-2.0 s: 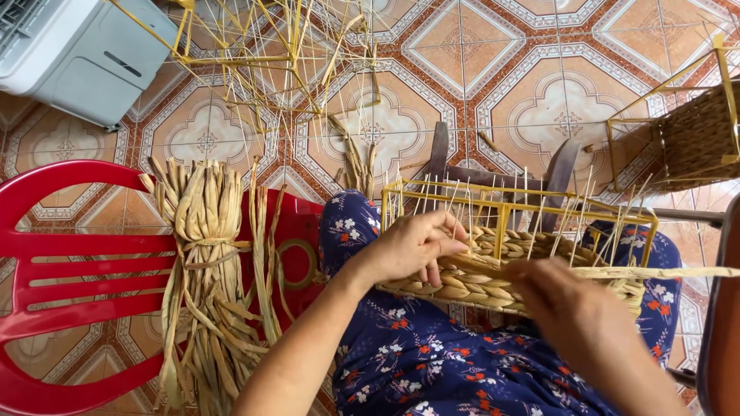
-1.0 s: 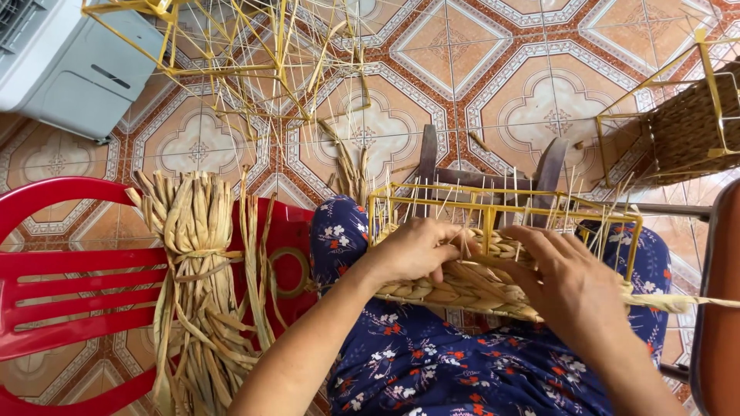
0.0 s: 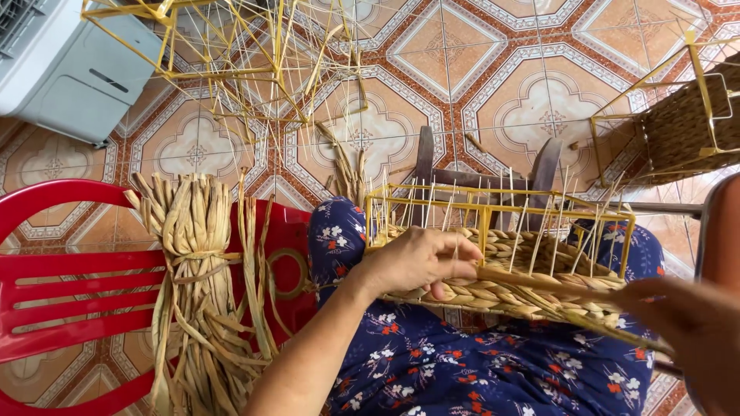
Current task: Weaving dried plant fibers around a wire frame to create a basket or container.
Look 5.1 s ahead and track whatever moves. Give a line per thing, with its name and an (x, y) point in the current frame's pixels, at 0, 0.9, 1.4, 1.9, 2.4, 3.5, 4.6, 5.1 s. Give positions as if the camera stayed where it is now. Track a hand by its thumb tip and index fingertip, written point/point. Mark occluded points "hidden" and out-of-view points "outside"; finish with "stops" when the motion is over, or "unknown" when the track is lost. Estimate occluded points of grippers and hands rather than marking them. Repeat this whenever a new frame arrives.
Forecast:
partly woven basket on yellow wire frame: (495, 254) (494, 261) (495, 260) (494, 257) (489, 255) (493, 254) (489, 256) (477, 254)
pale dried fiber strand: (543, 284) (597, 217) (601, 260) (597, 253) (522, 242) (530, 272) (593, 307) (593, 307)
greenish-brown dried fiber strand: (613, 332) (613, 332) (613, 332) (613, 332) (613, 332) (613, 332) (518, 313) (626, 264)
left hand: (470, 271)/(477, 260) (466, 283)/(460, 276) (470, 257)/(472, 257) (473, 258)/(474, 259) (399, 233)/(407, 225) (416, 307)/(388, 242) (466, 297)/(479, 256) (490, 264)/(491, 263)
right hand: (629, 305)/(629, 302) (472, 273)/(462, 252) (491, 245)/(496, 218) (504, 247)/(496, 236) (533, 266)/(524, 244) (565, 295)/(547, 292) (522, 359)/(532, 345) (547, 252)/(526, 251)

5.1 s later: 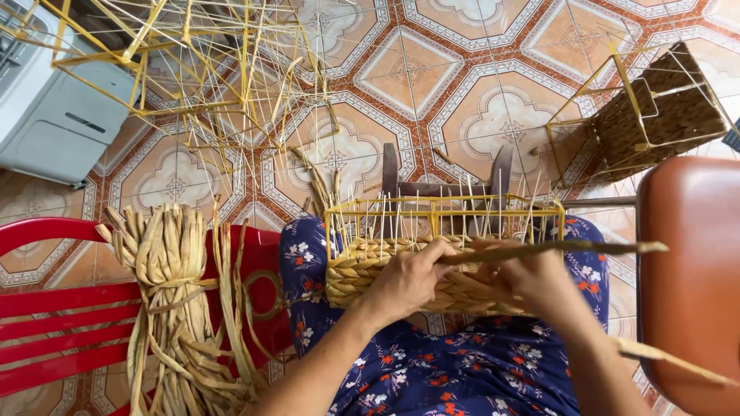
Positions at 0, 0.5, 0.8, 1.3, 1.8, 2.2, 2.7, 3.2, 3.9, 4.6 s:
pale dried fiber strand: (653, 354) (653, 354) (497, 297) (542, 295) (537, 233) (617, 247) (521, 276) (525, 282) (520, 288) (510, 282)
greenish-brown dried fiber strand: (543, 248) (558, 260) (568, 269) (588, 285) (526, 293) (526, 293) (526, 293) (573, 266) (524, 254) (559, 266)
left hand: (449, 262)/(450, 261) (453, 254)/(452, 257) (459, 252)/(468, 250) (465, 260)/(472, 252) (466, 260)/(466, 254) (470, 251)/(475, 258) (456, 241)/(453, 240) (494, 262)/(495, 259) (496, 259)/(504, 248) (507, 252)/(504, 247)
right hand: (499, 246)/(484, 247) (471, 289)/(462, 270) (523, 274)/(522, 257) (499, 294)/(499, 280) (486, 262)/(486, 240) (513, 277)/(512, 255) (553, 295)/(572, 301) (544, 281)/(525, 270) (535, 267)/(544, 239) (534, 304)/(539, 295)

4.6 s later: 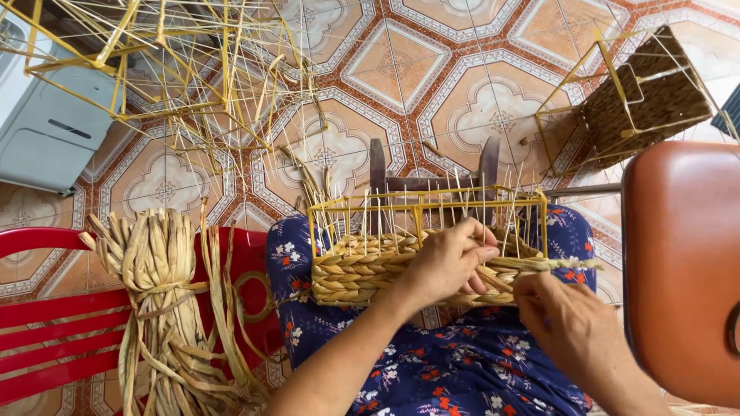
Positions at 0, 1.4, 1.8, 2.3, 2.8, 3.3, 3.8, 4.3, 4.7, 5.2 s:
partly woven basket on yellow wire frame: (428, 248) (428, 256) (428, 252) (429, 254) (424, 255) (448, 261) (435, 259) stops
pale dried fiber strand: (499, 281) (579, 233) (559, 270) (532, 273) (551, 323) (551, 308) stops
greenish-brown dried fiber strand: (543, 265) hidden (546, 292) (539, 233) (532, 255) hidden hidden hidden outside outside
long golden dried fiber strand: (210, 280) (210, 280) (210, 280) (210, 280) (210, 280) (210, 280) (219, 273) (210, 258) (392, 296) (628, 287)
left hand: (493, 251)/(491, 246) (506, 271)/(512, 259) (481, 243)/(481, 234) (514, 253)/(505, 251) (516, 256)/(516, 255) (504, 260)/(498, 234) (228, 299)/(215, 291) (216, 293)/(215, 289) (344, 341)/(350, 328) (447, 333)/(453, 310)
right hand: (522, 302)/(526, 293) (548, 270)/(547, 244) (575, 285)/(587, 275) (564, 250)/(555, 232) (542, 264)/(541, 247) (572, 265)/(578, 270) unknown

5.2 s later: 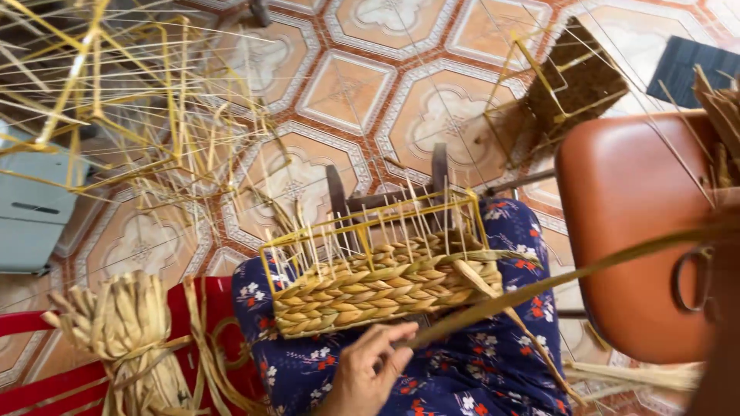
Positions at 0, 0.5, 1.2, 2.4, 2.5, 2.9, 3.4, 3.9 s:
pale dried fiber strand: (515, 318) (515, 318) (515, 318) (448, 217) (429, 209) (429, 209) (470, 230) (561, 237)
long golden dried fiber strand: (555, 281) (665, 267) (634, 308) (644, 322) (650, 333) (658, 337) (543, 310) (517, 287)
left hand: (410, 351)/(415, 327) (467, 261)/(464, 248) (463, 287)/(459, 283) (481, 272)/(472, 267) (478, 264)/(470, 260) (481, 254)/(482, 257) (476, 260)/(475, 243) (473, 260)/(481, 244)
right hand: (609, 228)/(581, 227) (590, 267)/(580, 257) (475, 270)/(470, 251) (485, 268)/(467, 245) (497, 258)/(482, 241) (488, 238)/(474, 226) (509, 253)/(495, 253) (530, 290)/(536, 255)

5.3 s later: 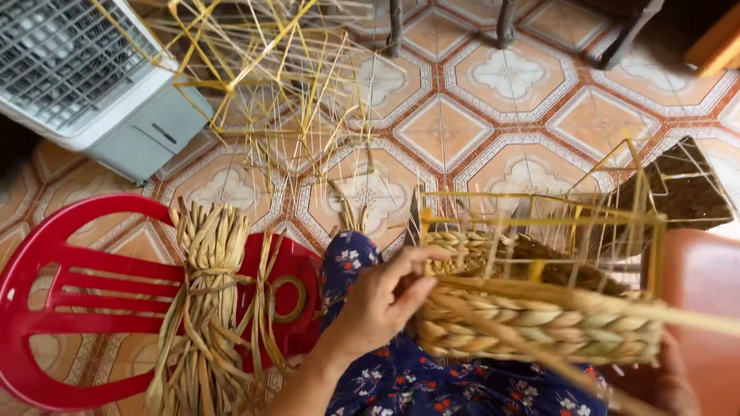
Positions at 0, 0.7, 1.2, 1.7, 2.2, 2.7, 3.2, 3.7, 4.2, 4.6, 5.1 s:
partly woven basket on yellow wire frame: (538, 283) (480, 305) (472, 311) (473, 293) (467, 297) (475, 302) stops
long golden dried fiber strand: (543, 352) (479, 379) (436, 387) (525, 357) (435, 374) (475, 294) (522, 300) (477, 379) (553, 346) (549, 301) (639, 338)
left hand: (433, 281)/(440, 260) (399, 322)/(395, 305) (394, 327)/(398, 309) (412, 309)/(410, 306) (397, 298)/(407, 296) (414, 317)/(416, 313) (427, 313)/(431, 313) (407, 302)/(409, 296) (451, 331)/(446, 319) (428, 319)/(432, 306) (453, 321)/(459, 310)
right hand: (657, 322)/(630, 302) (574, 361)/(586, 342) (420, 304)/(422, 286) (435, 362)/(430, 335) (446, 359)/(434, 338) (463, 332)/(453, 307) (454, 338)/(451, 310) (500, 346)/(514, 327) (505, 352)/(501, 329) (469, 317)/(463, 296) (511, 353)/(521, 320)

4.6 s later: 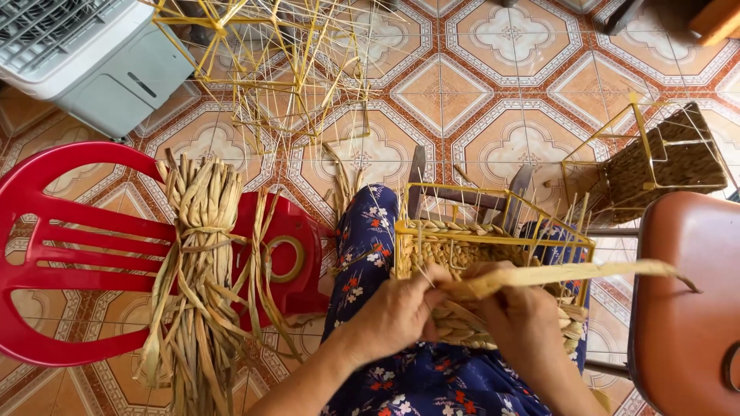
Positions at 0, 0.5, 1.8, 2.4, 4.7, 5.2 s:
long golden dried fiber strand: (567, 273) (658, 307) (620, 374) (491, 320) hidden hidden
long tan dried fiber strand: (256, 252) (256, 252) (256, 252) (256, 252) (290, 217) hidden
left hand: (445, 290)/(449, 277) (472, 292)/(478, 281) (474, 299)/(466, 280) (480, 291)/(474, 288) (274, 234)/(282, 230) (240, 215)/(237, 213)
right hand: (482, 290)/(476, 269) (526, 324)/(537, 291) (509, 297)/(501, 279) (496, 292)/(497, 280) (472, 278)/(470, 229) unknown

